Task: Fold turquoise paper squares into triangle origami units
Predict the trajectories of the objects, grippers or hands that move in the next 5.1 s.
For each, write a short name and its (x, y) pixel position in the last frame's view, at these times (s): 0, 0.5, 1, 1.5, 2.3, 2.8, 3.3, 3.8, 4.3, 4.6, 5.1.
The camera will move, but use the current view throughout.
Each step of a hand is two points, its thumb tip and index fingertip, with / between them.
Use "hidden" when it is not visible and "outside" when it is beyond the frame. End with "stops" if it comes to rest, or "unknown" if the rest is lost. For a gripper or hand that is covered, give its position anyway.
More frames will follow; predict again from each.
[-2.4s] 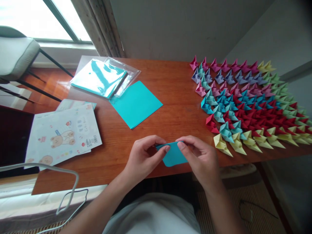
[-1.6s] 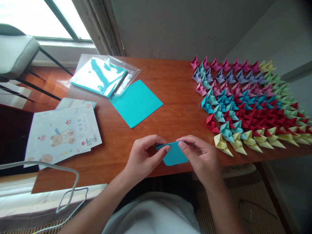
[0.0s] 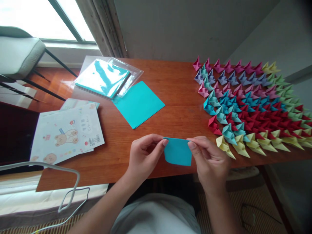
folded turquoise origami paper: (178, 151) (180, 148) (180, 148) (186, 143) (179, 149) (175, 155) (176, 157) (175, 156) (175, 156) (176, 155) (170, 154)
left hand: (168, 141)/(166, 145) (169, 144)/(165, 153) (167, 144)/(158, 157) (168, 145)/(157, 161) (170, 147)/(167, 152) (167, 143)/(162, 149) (167, 144)/(162, 152) (167, 144)/(162, 152) (167, 143)/(162, 152) (167, 142)/(163, 147) (170, 154)/(173, 142)
right hand: (191, 142)/(188, 143) (194, 140)/(192, 140) (194, 139)/(192, 139) (200, 136)/(199, 135) (191, 139)/(191, 137) (192, 140)/(183, 141) (191, 140)/(182, 144) (194, 140)/(185, 143) (190, 141)/(183, 143) (183, 149)/(179, 147) (177, 150)/(174, 152)

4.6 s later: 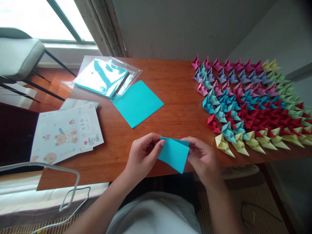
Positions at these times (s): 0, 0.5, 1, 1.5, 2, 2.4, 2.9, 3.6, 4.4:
folded turquoise origami paper: (175, 154) (169, 152) (166, 140) stops
left hand: (165, 141)/(162, 146) (168, 152)/(172, 140) (154, 137)/(157, 125) (158, 141)/(164, 131) (157, 141)/(165, 129) (158, 141)/(165, 130) (158, 141)/(165, 130) (157, 140)/(166, 130) (163, 150)/(168, 145)
right hand: (181, 147)/(178, 145) (175, 149)/(173, 150) (180, 131)/(179, 131) (181, 130)/(181, 127) (183, 137)/(176, 134) (176, 146)/(171, 144) (176, 150)/(167, 147) stops

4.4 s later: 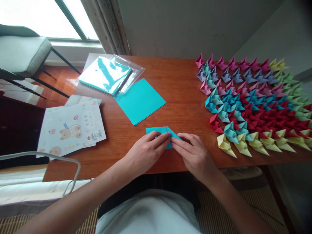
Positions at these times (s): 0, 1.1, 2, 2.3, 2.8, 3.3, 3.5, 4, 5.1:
folded turquoise origami paper: (168, 137) (168, 137) (168, 137) (168, 138) (167, 137) (168, 137) (168, 137) (168, 138) (170, 146)
left hand: (164, 148)/(169, 144) (165, 147)/(168, 142) (165, 148)/(169, 140) (167, 153)/(170, 142) (168, 154)/(170, 143) (168, 153)/(170, 143) (167, 152)/(170, 143) (166, 152)/(170, 143) (163, 142)/(165, 140)
right hand: (178, 149)/(168, 144) (179, 149)/(169, 143) (180, 148)/(169, 143) (180, 144)/(172, 141) (168, 125)/(174, 129) (183, 138)/(191, 141) (193, 145)/(200, 148) (181, 144)/(186, 146) (186, 137)/(191, 124)

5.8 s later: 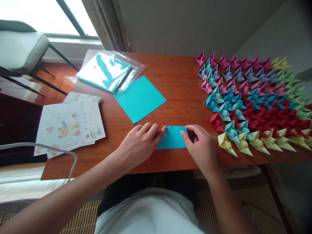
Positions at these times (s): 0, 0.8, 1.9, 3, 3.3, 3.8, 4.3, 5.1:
left hand: (156, 138)/(165, 128) (157, 138)/(166, 128) (162, 146)/(166, 142) (164, 146)/(168, 140) (163, 147)/(168, 140) (162, 147)/(169, 139) (162, 147)/(169, 139) (171, 147)/(175, 127)
right hand: (184, 131)/(184, 131) (179, 146)/(171, 141) (178, 150)/(167, 145) (176, 152)/(168, 146) (175, 128)/(176, 131) (171, 129)/(181, 133) (195, 150)/(197, 152) (191, 137)/(189, 139)

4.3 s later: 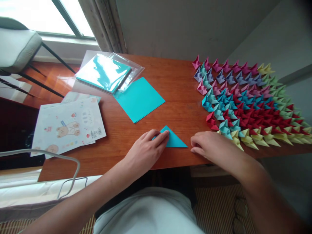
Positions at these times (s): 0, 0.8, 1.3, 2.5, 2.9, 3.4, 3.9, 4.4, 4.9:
folded turquoise origami paper: (168, 138) (171, 135) (175, 137) (176, 137) (178, 134) (178, 138) (172, 141) (172, 137) (172, 142)
left hand: (161, 145)/(168, 137) (171, 144)/(174, 126) (181, 150)/(182, 129) (181, 149)/(181, 129) (178, 140)/(174, 123) (172, 141)/(178, 124) (177, 136)/(177, 132) (175, 139)/(172, 136) (176, 143)/(172, 142)
right hand: (192, 147)/(195, 150) (190, 134)/(187, 136) (180, 135)/(185, 118) (175, 139)/(181, 122) (186, 136)/(183, 125) (183, 134)/(178, 126) (181, 136)/(172, 129) (186, 131)/(181, 125) (177, 127)/(177, 131)

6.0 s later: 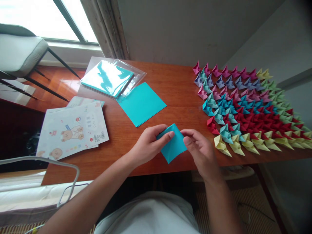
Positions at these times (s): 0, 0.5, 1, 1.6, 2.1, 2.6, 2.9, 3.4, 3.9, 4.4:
folded turquoise origami paper: (172, 144) (170, 135) (169, 134) (180, 130) (181, 129) (182, 129) (181, 129) (172, 135) (176, 150) (175, 151)
left hand: (177, 134)/(167, 142) (171, 126)/(165, 134) (167, 122)/(164, 130) (174, 131)/(169, 135) (176, 134)/(168, 137) (176, 134)/(170, 137) (176, 132)/(171, 136) (174, 129)/(168, 136) (180, 144)/(172, 151) (179, 143)/(172, 151)
right hand: (183, 137)/(179, 135) (169, 142)/(168, 138) (171, 144)/(169, 143) (182, 139)/(182, 141) (186, 137)/(184, 139) (186, 137)/(185, 138) (185, 137)/(184, 141) (178, 143)/(173, 144) (176, 131)/(174, 134) (176, 132)/(176, 139)

